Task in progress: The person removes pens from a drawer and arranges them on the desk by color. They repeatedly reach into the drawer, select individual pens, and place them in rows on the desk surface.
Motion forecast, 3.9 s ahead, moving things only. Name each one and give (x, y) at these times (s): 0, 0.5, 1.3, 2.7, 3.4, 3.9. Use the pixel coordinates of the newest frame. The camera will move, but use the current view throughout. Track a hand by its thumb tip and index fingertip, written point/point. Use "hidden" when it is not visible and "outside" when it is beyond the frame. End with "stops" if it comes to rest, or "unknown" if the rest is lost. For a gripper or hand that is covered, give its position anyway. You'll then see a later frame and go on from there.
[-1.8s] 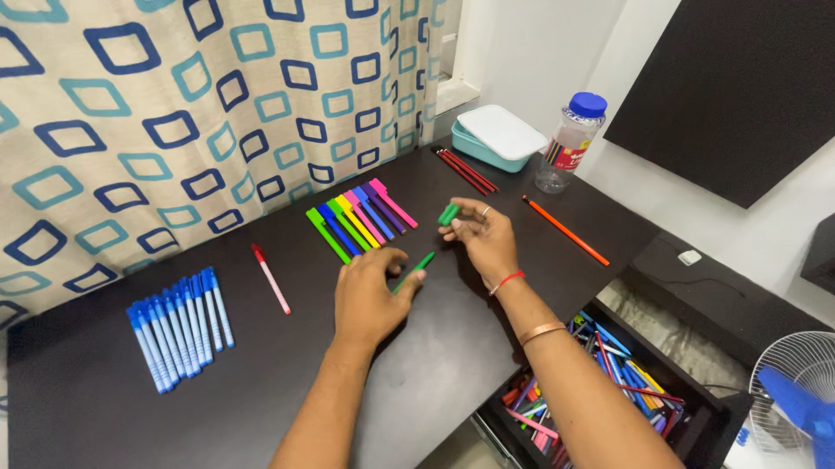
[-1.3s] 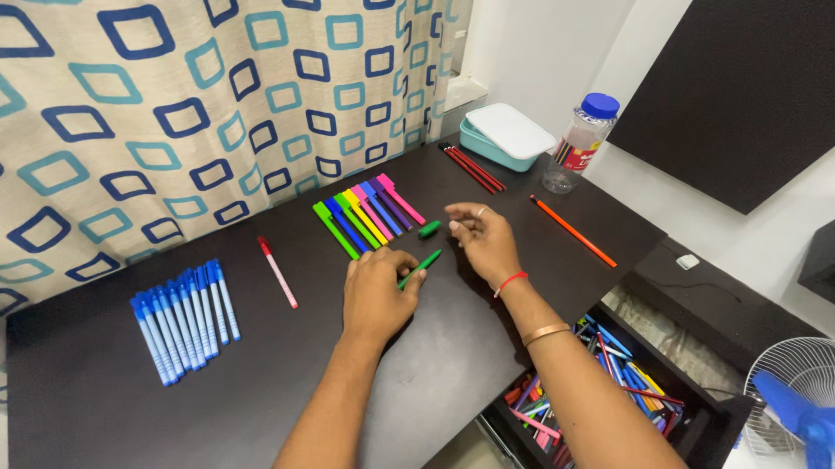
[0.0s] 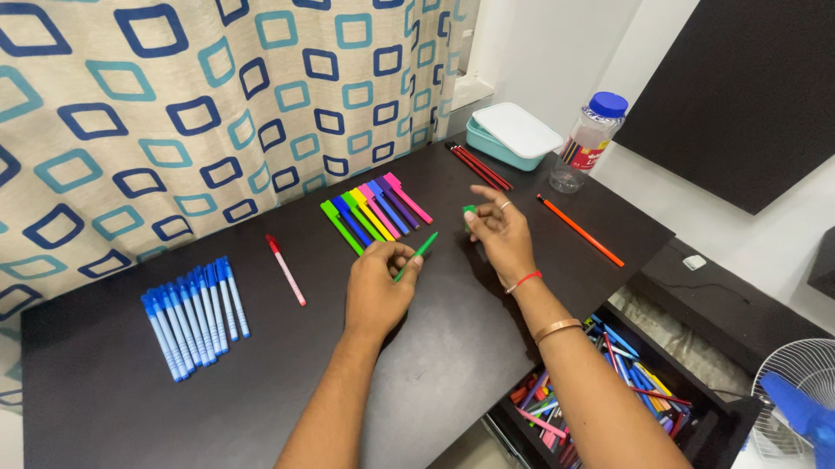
dark green pen: (417, 257) (424, 256) (427, 251) (391, 227) (355, 233) (328, 228)
dark green pen cap: (470, 211) (459, 225) (449, 229) (395, 208) (327, 200) (303, 202)
left hand: (418, 261)/(410, 255) (425, 265)/(417, 260) (423, 262)/(416, 256) (389, 238)/(385, 235) (345, 226)/(346, 229) (297, 225)/(280, 225)
right hand: (467, 217)/(471, 192) (462, 217)/(462, 212) (455, 223)/(452, 220) (416, 248)/(418, 218) (377, 269)/(378, 257) (348, 260)/(351, 251)

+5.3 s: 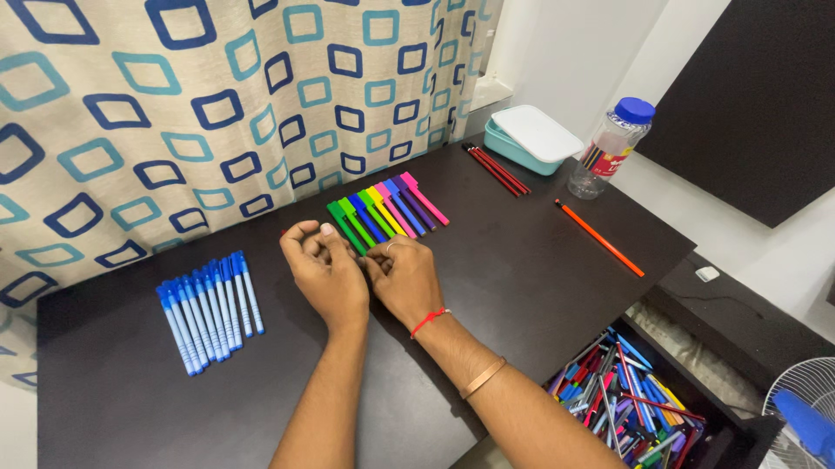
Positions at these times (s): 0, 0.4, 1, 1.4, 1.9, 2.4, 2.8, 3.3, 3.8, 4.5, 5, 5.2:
left hand: (329, 226)/(319, 226) (355, 227)/(349, 226) (424, 258)/(419, 257) (441, 266)/(436, 266) (539, 269)/(535, 264) (578, 252)/(572, 252) (578, 256)/(573, 257) stops
right hand: (366, 259)/(369, 254) (380, 250)/(384, 249) (502, 249)/(501, 250) (563, 248)/(563, 251) (568, 242)/(567, 246) (565, 247)/(562, 249) (609, 282)/(604, 278) (656, 402)/(664, 398) (640, 443)/(634, 438) (637, 439)/(641, 442) (647, 432)/(643, 435) (628, 424)/(616, 406)

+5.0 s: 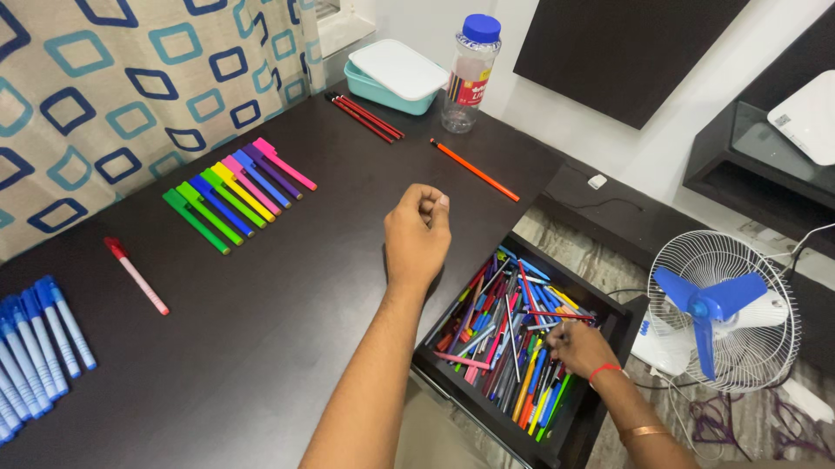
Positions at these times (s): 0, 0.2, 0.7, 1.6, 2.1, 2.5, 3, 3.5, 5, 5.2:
brown pen: hidden hidden hidden hidden hidden hidden (550, 272) (466, 179) (388, 184) (336, 197)
left hand: (444, 199)/(443, 202) (443, 200)/(442, 203) (442, 199)/(441, 202) (444, 199)/(442, 203) (444, 201)/(442, 202) (442, 201)/(441, 203) (442, 201)/(443, 204) (449, 197)/(445, 189) (391, 205)/(381, 192) (340, 218)/(332, 200)
right hand: (557, 344)/(554, 348) (538, 343)/(526, 330) (536, 341)/(516, 327) (508, 381)/(493, 367) (509, 360)/(519, 364) (493, 364)/(511, 380) (540, 276)/(548, 284) (459, 191)/(465, 195) (407, 176)/(412, 182) (404, 174)/(410, 183)

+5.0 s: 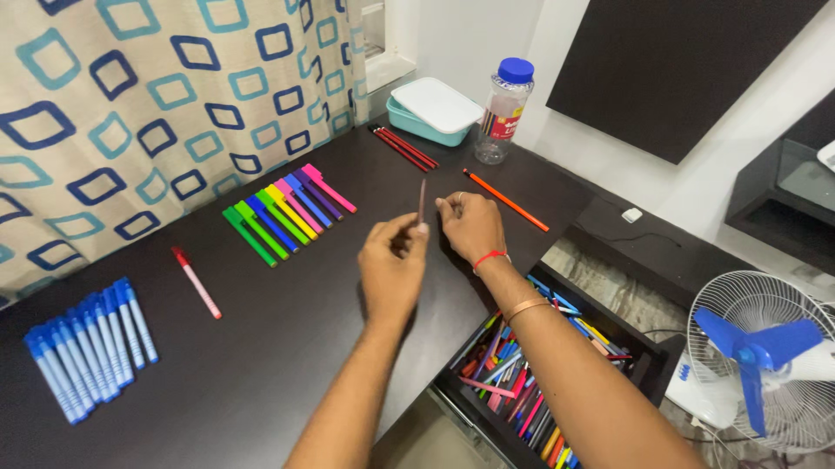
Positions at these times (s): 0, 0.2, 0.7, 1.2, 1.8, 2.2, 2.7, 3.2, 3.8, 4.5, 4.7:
brown pen: (421, 208) (375, 219) (358, 247) (358, 253) (352, 256) stops
left hand: (424, 228)/(415, 216) (377, 238)/(371, 222) (351, 253)/(347, 241) (352, 259)/(343, 245) (389, 247)/(373, 223) (448, 214)/(439, 205) (449, 222)/(440, 214) (448, 226)/(449, 225) stops
right hand: (439, 202)/(443, 208) (437, 200)/(441, 208) (437, 200)/(441, 209) (436, 201)/(440, 211) (436, 198)/(441, 210) (440, 198)/(445, 209) (467, 198)/(459, 203) (600, 231)/(592, 236) (491, 347)/(483, 332) (499, 359)/(498, 349) (503, 349)/(499, 345)

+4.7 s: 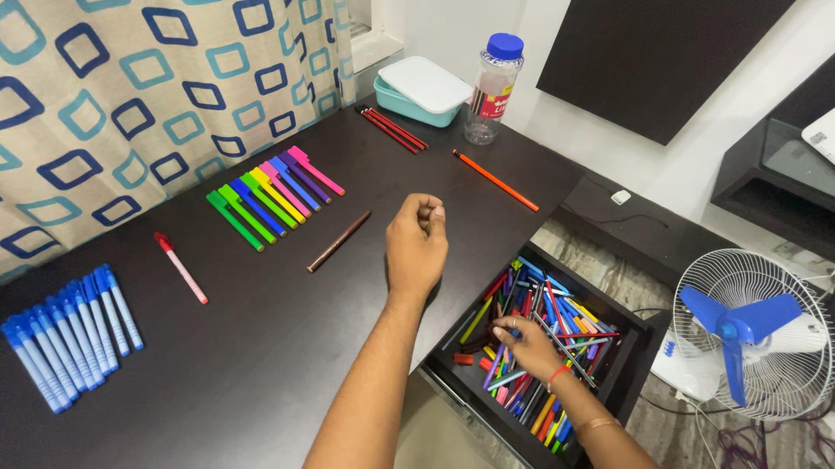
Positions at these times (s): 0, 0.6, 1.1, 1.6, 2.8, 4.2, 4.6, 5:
brown pen: (339, 241) (339, 241) (339, 241) (339, 241) (358, 232) (344, 227) stops
brown pen cap: (500, 331) (511, 294) (454, 199) (389, 176) (405, 172) (386, 191) (378, 200) (364, 205)
left hand: (439, 209)/(439, 206) (436, 208)/(435, 204) (417, 200)/(416, 196) (388, 195)/(382, 192) (347, 242)/(344, 231) (337, 230)/(336, 219) stops
right hand: (494, 333)/(490, 329) (520, 297)/(511, 288) (460, 202)/(453, 193) (389, 179)/(393, 175) (398, 175)/(405, 166) (388, 173)/(394, 178) (378, 183)/(383, 185) (376, 189)/(371, 199)

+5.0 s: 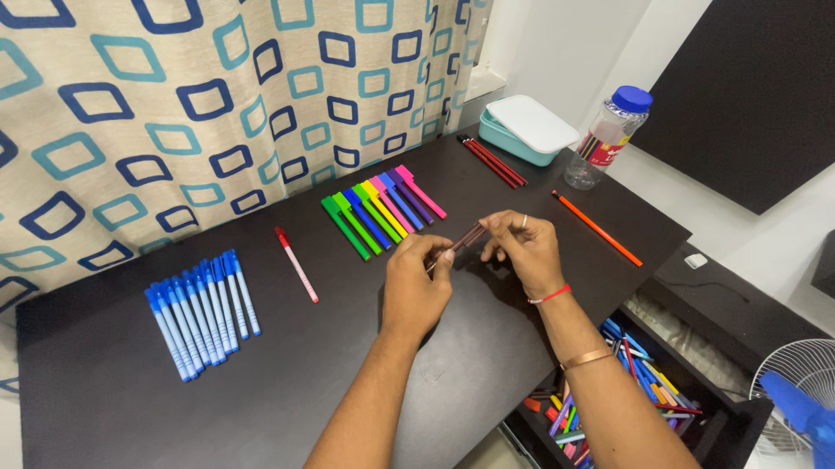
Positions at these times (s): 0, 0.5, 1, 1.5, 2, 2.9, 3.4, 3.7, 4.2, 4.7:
brown pen: (454, 248) (452, 252) (449, 242) (429, 235) (436, 231) (440, 174) (431, 190) stops
brown pen cap: (476, 233) (470, 240) (463, 228) (417, 203) (414, 201) (425, 150) (413, 167) stops
left hand: (450, 252)/(449, 244) (442, 261)/(443, 256) (440, 250)/(442, 241) (431, 230)/(426, 225) (439, 231)/(432, 227) (470, 251)/(457, 255) (471, 252)/(458, 255) (470, 252)/(458, 256) (470, 254)/(457, 257) (472, 258)/(457, 260)
right hand: (492, 220)/(482, 229) (483, 228)/(480, 247) (477, 233)/(470, 222) (457, 261)/(456, 244) (457, 260)/(454, 248) (454, 199)/(459, 193) (446, 200)/(448, 194) (445, 201)/(447, 196) (462, 192)/(464, 193) (479, 233)/(487, 214)

